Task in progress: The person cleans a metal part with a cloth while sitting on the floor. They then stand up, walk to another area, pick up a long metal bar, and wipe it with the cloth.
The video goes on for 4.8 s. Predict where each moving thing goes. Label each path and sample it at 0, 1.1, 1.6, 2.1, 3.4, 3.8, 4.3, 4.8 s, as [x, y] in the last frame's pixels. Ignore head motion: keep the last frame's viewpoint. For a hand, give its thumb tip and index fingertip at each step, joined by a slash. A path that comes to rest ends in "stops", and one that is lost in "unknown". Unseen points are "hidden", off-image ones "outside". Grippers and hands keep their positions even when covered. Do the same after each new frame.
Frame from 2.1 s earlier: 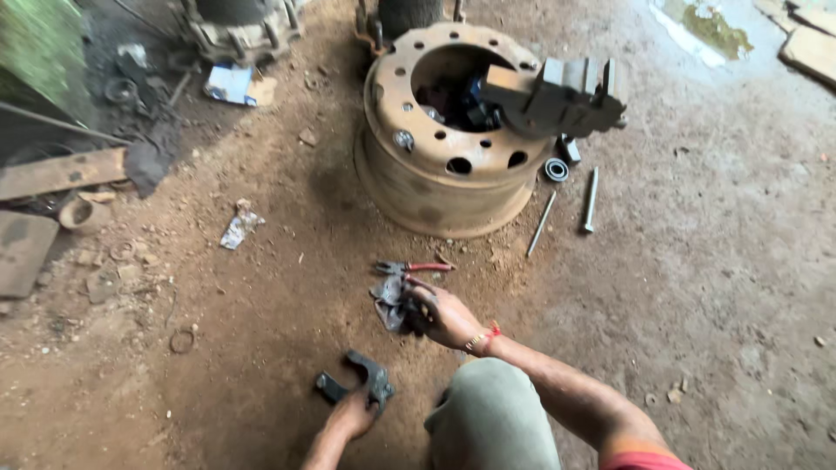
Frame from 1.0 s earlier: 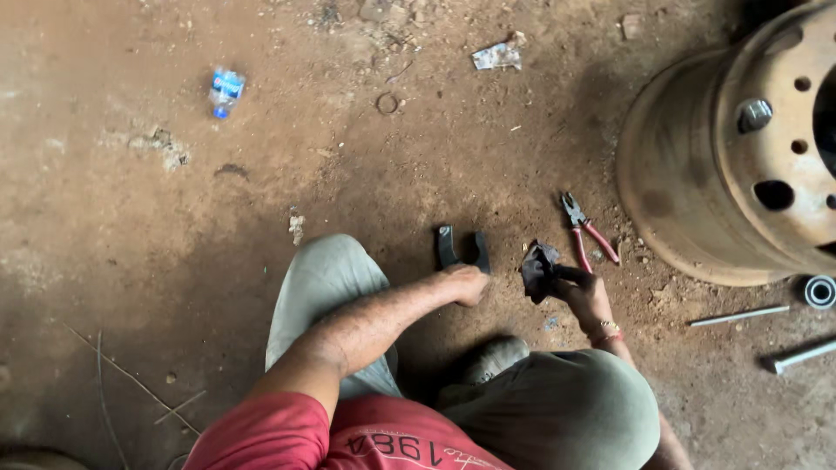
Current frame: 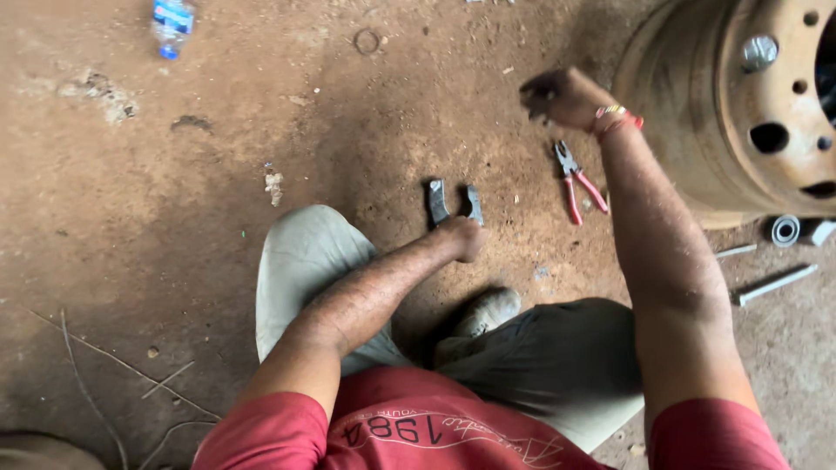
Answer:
crumpled greasy blue-grey rag: hidden hidden hidden [627, 34] outside stops
left hand: [465, 245]/[470, 245] [478, 139]/[501, 150] [473, 123]/[500, 133] [492, 100]/[494, 109] outside outside outside outside

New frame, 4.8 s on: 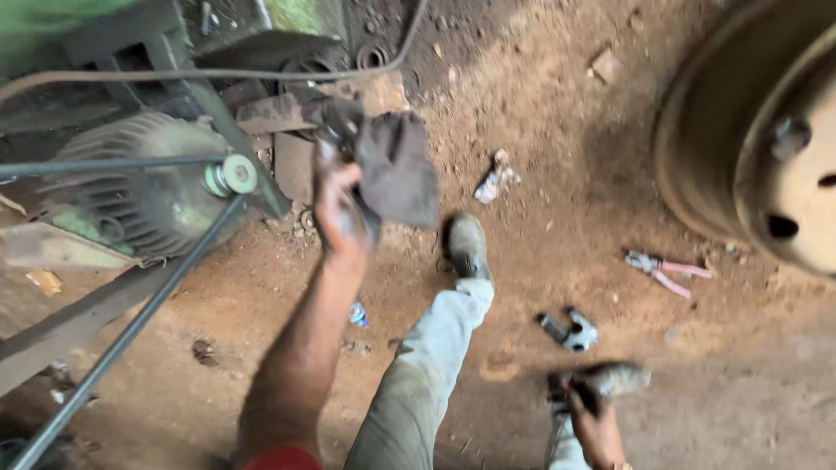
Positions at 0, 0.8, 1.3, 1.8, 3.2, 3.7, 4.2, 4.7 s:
dark grey-brown cloth: [389, 163] [594, 262] [587, 252] [581, 254] [563, 287] [559, 280] [623, 317] [667, 379]
left hand: [359, 179]/[353, 135] [569, 375]/[569, 358] [570, 359]/[567, 347] [573, 356]/[571, 347] [541, 320]/[544, 316] [526, 301]/[529, 296] [556, 320]/[544, 288] [579, 358]/[573, 349]
right hand: [567, 387]/[565, 380] [619, 361]/[618, 356] [568, 267]/[575, 262] [580, 283]/[595, 281] [531, 334]/[531, 329] [527, 281]/[557, 271] [591, 358]/[582, 339] [629, 363]/[643, 350]

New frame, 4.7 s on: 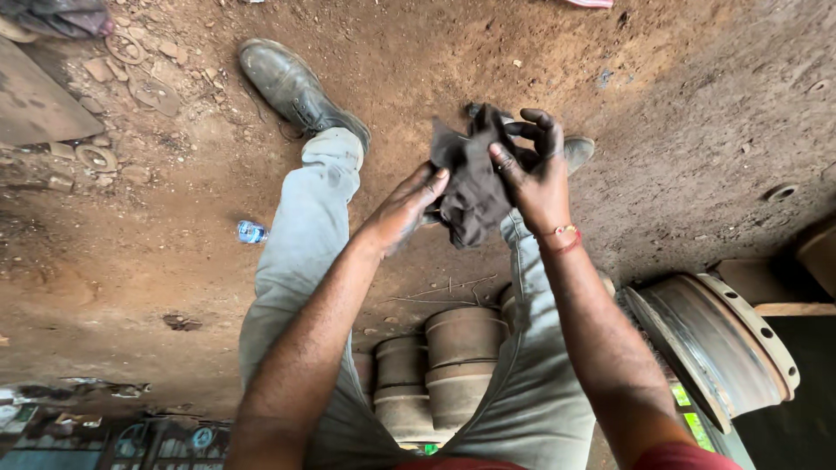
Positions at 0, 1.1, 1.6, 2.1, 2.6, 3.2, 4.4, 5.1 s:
forked metal part: [486, 139] [486, 139] [486, 139] [486, 139] [526, 173] [519, 185] [503, 177] [523, 171]
dark grey-brown cloth: [473, 176] [551, 215] [503, 141] [538, 142] [564, 235] [547, 252] [539, 248] [572, 246]
left hand: [436, 178]/[443, 164] [415, 202]/[419, 194] [455, 212]/[450, 204] [441, 168]/[438, 161] [533, 150]/[539, 120] [497, 184]/[521, 146] [505, 174]/[521, 151] [506, 181]/[531, 160]
right hand: [498, 152]/[518, 120] [517, 200]/[530, 184] [488, 142]/[478, 118] [517, 124]/[524, 104] [533, 182]/[543, 173] [530, 201]/[530, 196] [517, 192]/[519, 181] [553, 195]/[560, 180]

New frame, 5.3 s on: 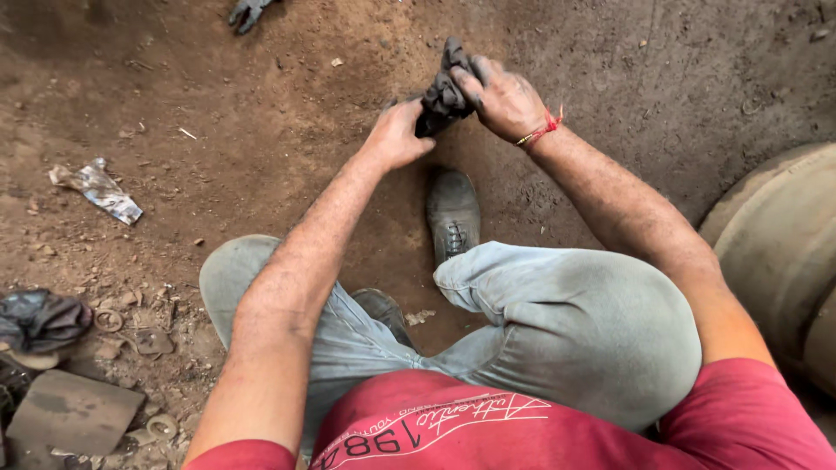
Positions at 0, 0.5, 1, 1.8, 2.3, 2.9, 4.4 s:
forked metal part: [432, 119] [459, 102] [471, 93] [463, 102] [472, 97] [472, 87] [446, 116]
dark grey-brown cloth: [451, 85] [468, 69] [477, 76] [466, 63] [519, 54] [464, 80] [430, 159]
left hand: [431, 142]/[431, 105] [448, 132]/[442, 74] [447, 131]/[438, 72] [442, 133]/[430, 73] [447, 132]/[437, 77] [447, 148]/[440, 83] [413, 60]/[422, 81]
right hand: [479, 91]/[454, 68] [491, 70]/[471, 54] [500, 91]/[496, 77] [459, 80]/[463, 58] [512, 48]/[514, 40] [447, 89]/[458, 81] [437, 152]/[442, 147]

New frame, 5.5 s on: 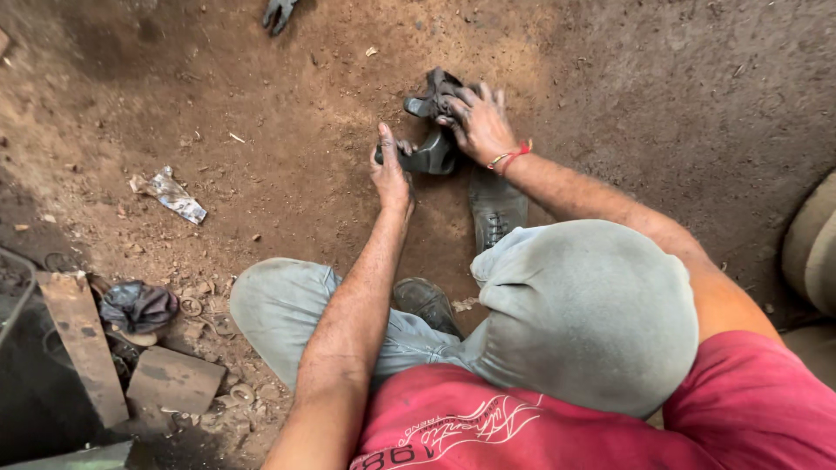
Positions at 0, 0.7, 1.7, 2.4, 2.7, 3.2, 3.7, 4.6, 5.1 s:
forked metal part: [430, 146] [456, 138] [446, 177] [446, 171] [446, 174] [441, 177] [453, 175] [445, 173] [424, 175]
dark grey-brown cloth: [441, 94] [478, 119] [454, 151] [498, 101] [454, 149] [447, 162] [468, 131] [410, 156] [398, 146]
left hand: [382, 128]/[400, 147] [426, 157]/[422, 139] [433, 212]/[426, 204] [431, 207]/[423, 200] [431, 207]/[428, 202] [431, 204]/[425, 197] [430, 211]/[425, 202] [453, 190]/[453, 190] [448, 187]/[439, 192]
right hand: [448, 124]/[446, 103] [473, 117]/[470, 116] [443, 178]/[442, 157] [506, 120]/[516, 78] [465, 180]/[458, 145] [446, 207]/[440, 191] [464, 139]/[467, 133] [423, 177]/[417, 166] [400, 181]/[395, 160]

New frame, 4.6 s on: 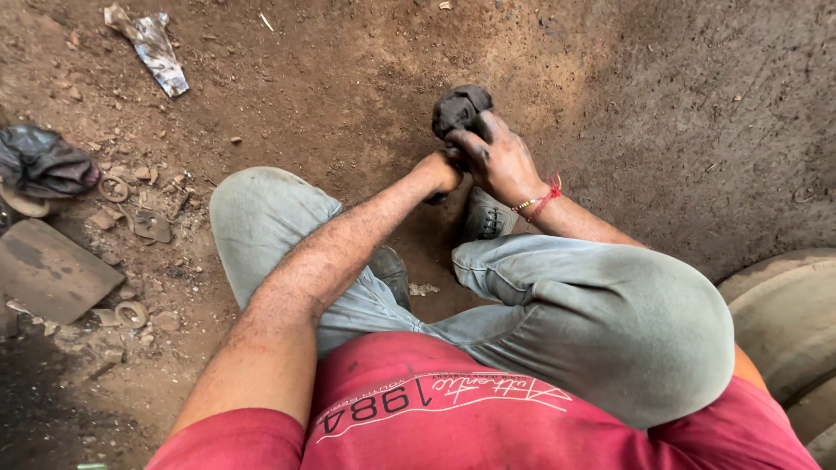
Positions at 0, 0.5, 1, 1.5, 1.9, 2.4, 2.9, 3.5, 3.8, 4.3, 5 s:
forked metal part: [455, 157] [439, 148] [416, 139] [431, 133] [438, 127] [430, 125] [432, 127] [437, 129] [434, 117] [442, 112] [441, 100]
dark grey-brown cloth: [461, 114] [460, 96] [436, 97] [461, 90] [524, 84] [482, 99] [487, 95] [535, 95] [510, 99] [500, 118] [494, 125]
left hand: [457, 175]/[454, 176] [455, 169]/[446, 170] [457, 169]/[449, 171] [452, 176]/[446, 176] [453, 174]/[443, 173] [455, 174]/[446, 174] [451, 177]/[443, 177] [449, 176]/[447, 175] [445, 172]/[442, 164] [444, 171]/[438, 158] [445, 172]/[463, 171]
right hand: [464, 140]/[462, 126] [446, 132]/[450, 110] [417, 122]/[423, 104] [454, 110]/[448, 95] [498, 111]/[503, 99] [445, 124]/[459, 106] [447, 118]/[458, 102] [503, 106]/[512, 105] [480, 150]/[470, 124] [522, 154]/[511, 145] [508, 102]/[486, 88]

